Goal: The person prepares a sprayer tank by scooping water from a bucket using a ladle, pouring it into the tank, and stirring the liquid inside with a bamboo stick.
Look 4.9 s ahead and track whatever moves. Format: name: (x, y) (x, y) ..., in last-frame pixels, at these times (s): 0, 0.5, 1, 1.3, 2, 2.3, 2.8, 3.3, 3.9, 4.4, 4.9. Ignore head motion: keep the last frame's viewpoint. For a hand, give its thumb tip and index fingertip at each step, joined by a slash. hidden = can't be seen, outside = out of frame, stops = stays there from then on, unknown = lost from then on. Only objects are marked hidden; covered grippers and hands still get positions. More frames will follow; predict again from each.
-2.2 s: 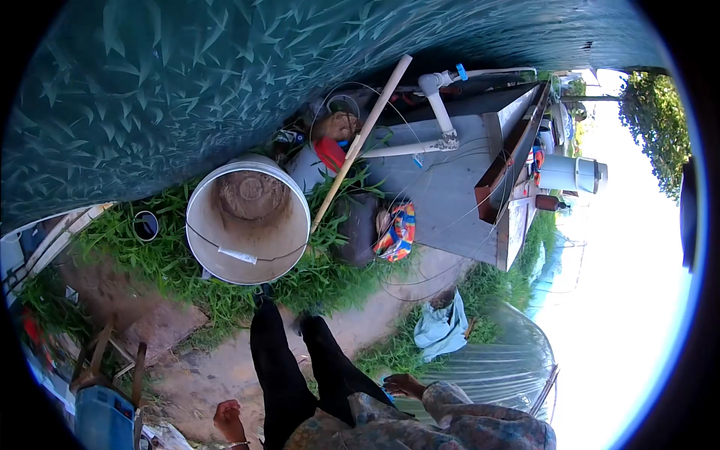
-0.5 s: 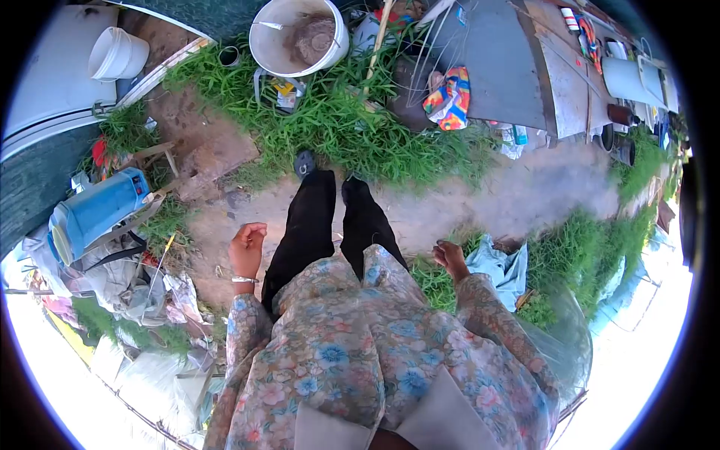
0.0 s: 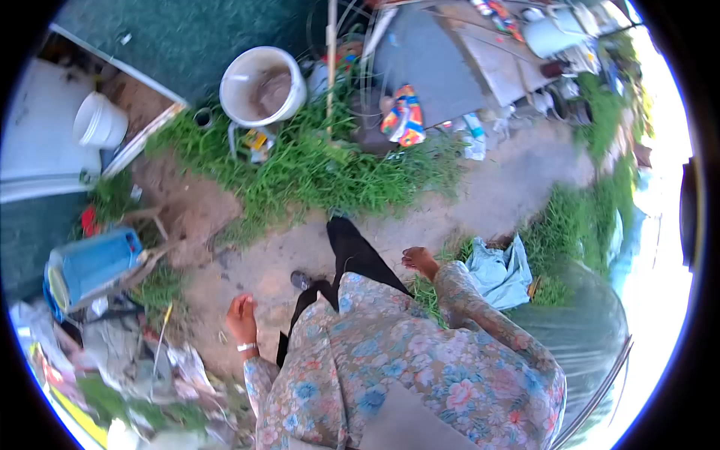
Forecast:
bamboo stick: hidden hidden hidden hidden hidden hidden hidden (153, 20) (152, 5) (75, 63) (59, 62)
left hand: (249, 300)/(249, 297) (231, 353)/(213, 334) (225, 363)/(209, 354) (233, 378)/(222, 375) (174, 369)/(170, 368) (163, 352)/(160, 350) (117, 264)/(118, 262) (77, 213)/(81, 212) (71, 204)/(74, 203) (63, 196)/(66, 195) (44, 184)/(46, 183)
right hand: (407, 251)/(403, 252) (373, 307)/(373, 306) (370, 290)/(369, 288) (340, 237)/(341, 238) (169, 226)/(172, 227) (158, 174)/(161, 175) (106, 121)/(109, 121) (130, 65)/(135, 63) (137, 32)/(142, 31) (85, 56)/(89, 50) unknown

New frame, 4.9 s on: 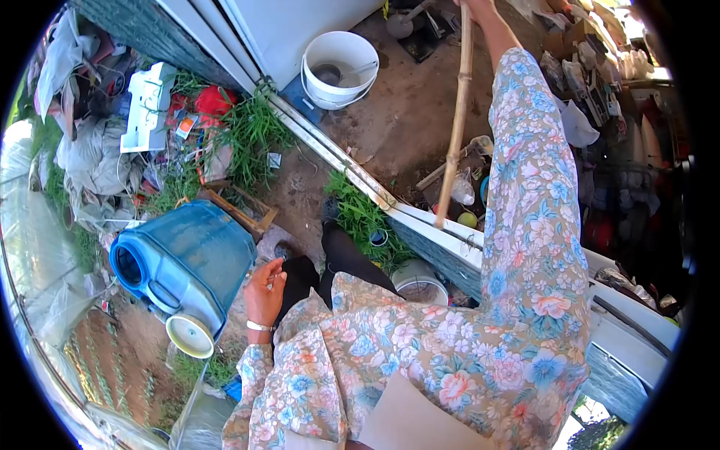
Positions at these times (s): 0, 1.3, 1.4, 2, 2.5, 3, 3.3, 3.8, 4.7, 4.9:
bamboo stick: (462, 96) (184, 194) (237, 100) (143, 172) (104, 175) (62, 251) (39, 235) (61, 330) (44, 349) (47, 335)
black mesh filter basket: (128, 265) (128, 265) (128, 265) (124, 263) (105, 290) (158, 362) (197, 397) (244, 398) (273, 398) (276, 398)
left hand: (282, 275)/(280, 262) (109, 285)/(110, 265) (133, 283)/(122, 270) (135, 283)/(133, 282) (111, 312)/(111, 310) (163, 375)/(164, 374) (203, 405)/(206, 405) (248, 403)/(251, 400) (280, 402)/(282, 401) (283, 403)/(286, 401)
right hand: outside (416, 43)/(388, 50) (407, 34)/(376, 40) (202, 108)/(195, 113) (122, 92)/(131, 91) unknown

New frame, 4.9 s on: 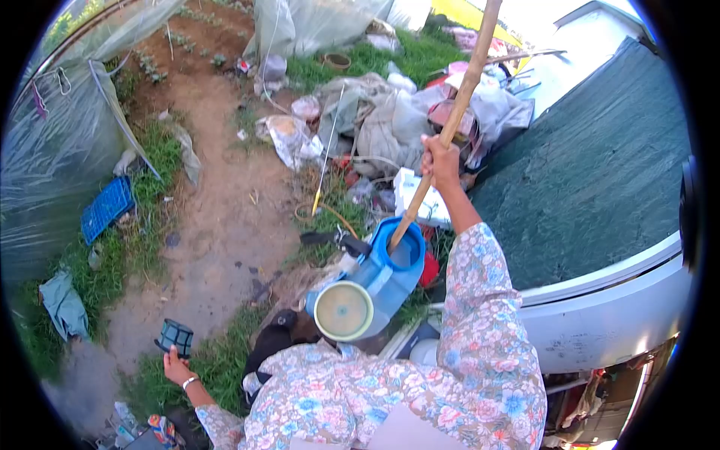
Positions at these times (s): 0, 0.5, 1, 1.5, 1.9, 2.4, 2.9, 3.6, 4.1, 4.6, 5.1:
bamboo stick: (452, 124) (444, 197) (445, 209) (456, 206) (467, 210) (476, 200) (474, 212) (478, 208) (474, 206) (465, 211) (465, 210)
black mesh filter basket: (174, 337) (181, 337) (187, 329) (185, 329) (187, 324) (188, 324) (190, 322) (189, 323) (192, 323) (194, 320) (197, 318)
left hand: (170, 347)/(173, 351) (174, 344)/(174, 348) (179, 337)/(180, 342) (178, 336)/(178, 341) (181, 331)/(178, 335) (181, 331)/(180, 337) (183, 329)/(180, 333) (184, 330)/(182, 336) (185, 330)/(184, 336) (187, 328)/(186, 332) (188, 325)/(186, 329)
right hand: (425, 138)/(430, 151) (474, 136)/(471, 144) (472, 131)/(474, 142) (498, 137)/(497, 149) (504, 148)/(504, 162) (509, 147)/(508, 159) (504, 154)/(503, 167) (502, 156)/(502, 167) (499, 150)/(500, 163) (478, 161)/(482, 172) (481, 169)/(484, 184)

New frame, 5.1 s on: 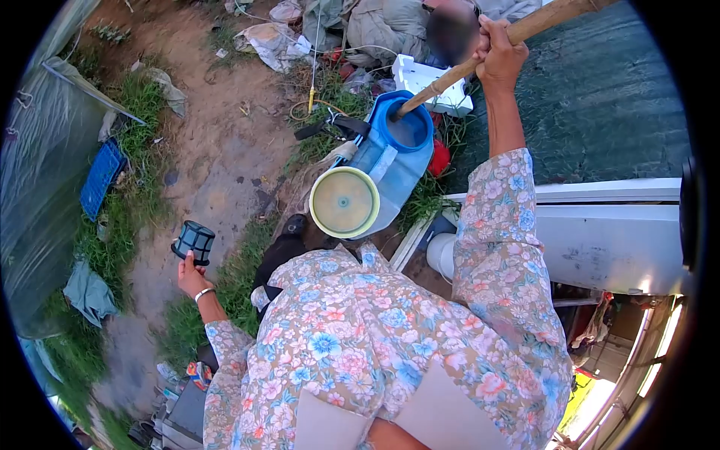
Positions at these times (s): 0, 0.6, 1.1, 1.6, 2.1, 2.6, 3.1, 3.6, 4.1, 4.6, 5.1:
bamboo stick: (472, 64) (470, 55) (477, 56) (487, 69) (484, 63) (476, 61) (472, 56) (485, 62) (555, 97) (577, 163) (575, 209)
black mesh filter basket: (195, 242) (191, 235) (187, 231) (187, 221) (187, 218) (188, 226) (190, 230) (191, 226) (204, 184) (370, 102) (409, 99)
left hand: (188, 252)/(187, 257) (184, 245)/(184, 250) (180, 241)/(179, 247) (180, 230)/(178, 234) (180, 229)/(179, 235) (180, 236)/(179, 240) (184, 240)/(181, 243) (185, 236)/(183, 242) (196, 192)/(195, 195) (356, 100)/(352, 96) (399, 105)/(394, 99)
right hand: (486, 19)/(491, 35) outside/(506, 9) outside/(514, 10) (520, 7)/(519, 20) outside/(515, 11) outside/(498, 4) outside/(505, 4) outside/(518, 5) unknown

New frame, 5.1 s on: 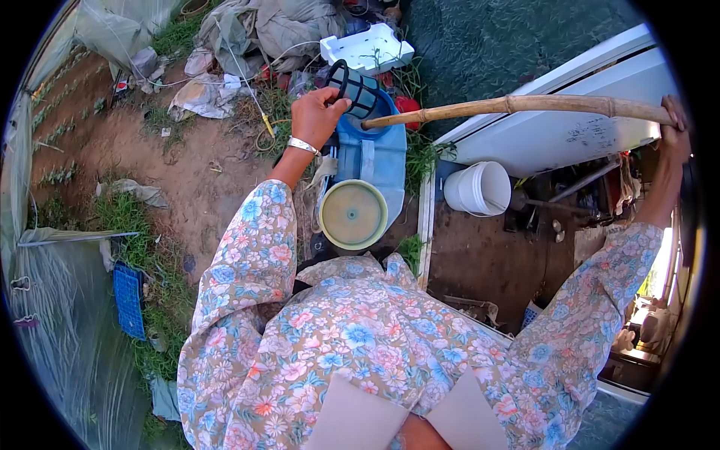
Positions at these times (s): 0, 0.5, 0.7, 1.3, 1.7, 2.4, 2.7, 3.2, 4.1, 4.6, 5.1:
bamboo stick: (557, 103) (555, 160) (555, 189) (543, 245) (533, 287) (554, 302) (531, 286) (545, 240) (568, 182) (583, 144) (555, 100)
black mesh filter basket: (353, 90) (368, 109) stops
left hand: (348, 103)/(341, 99) (375, 127)/(372, 123) (381, 132)/(370, 131) (387, 131)/(375, 133) (384, 125)/(375, 126) (375, 113)/(364, 115) (380, 114)/(367, 116) (383, 133)/(384, 127) (381, 128)/(378, 123) (396, 127)/(388, 116) (621, 43)/(608, 9)

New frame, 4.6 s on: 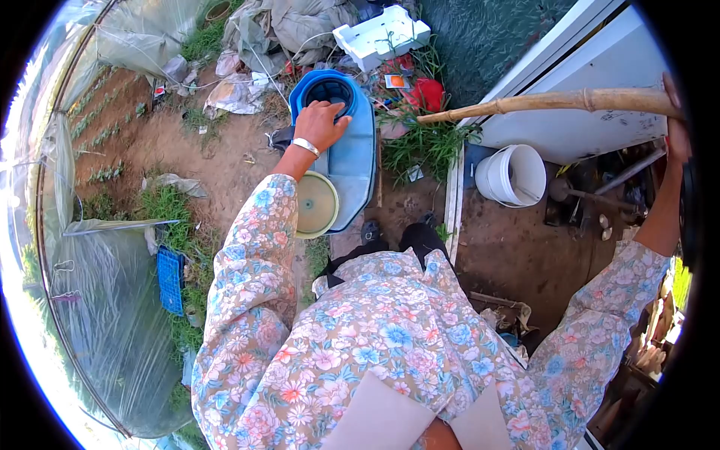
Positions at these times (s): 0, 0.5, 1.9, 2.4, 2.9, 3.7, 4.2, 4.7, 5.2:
bamboo stick: (574, 100) (439, 24) hidden hidden hidden (246, 46) (253, 15) (268, 12) (278, 11)
metal ladle: hidden hidden hidden hidden hidden (491, 60) outside outside outside

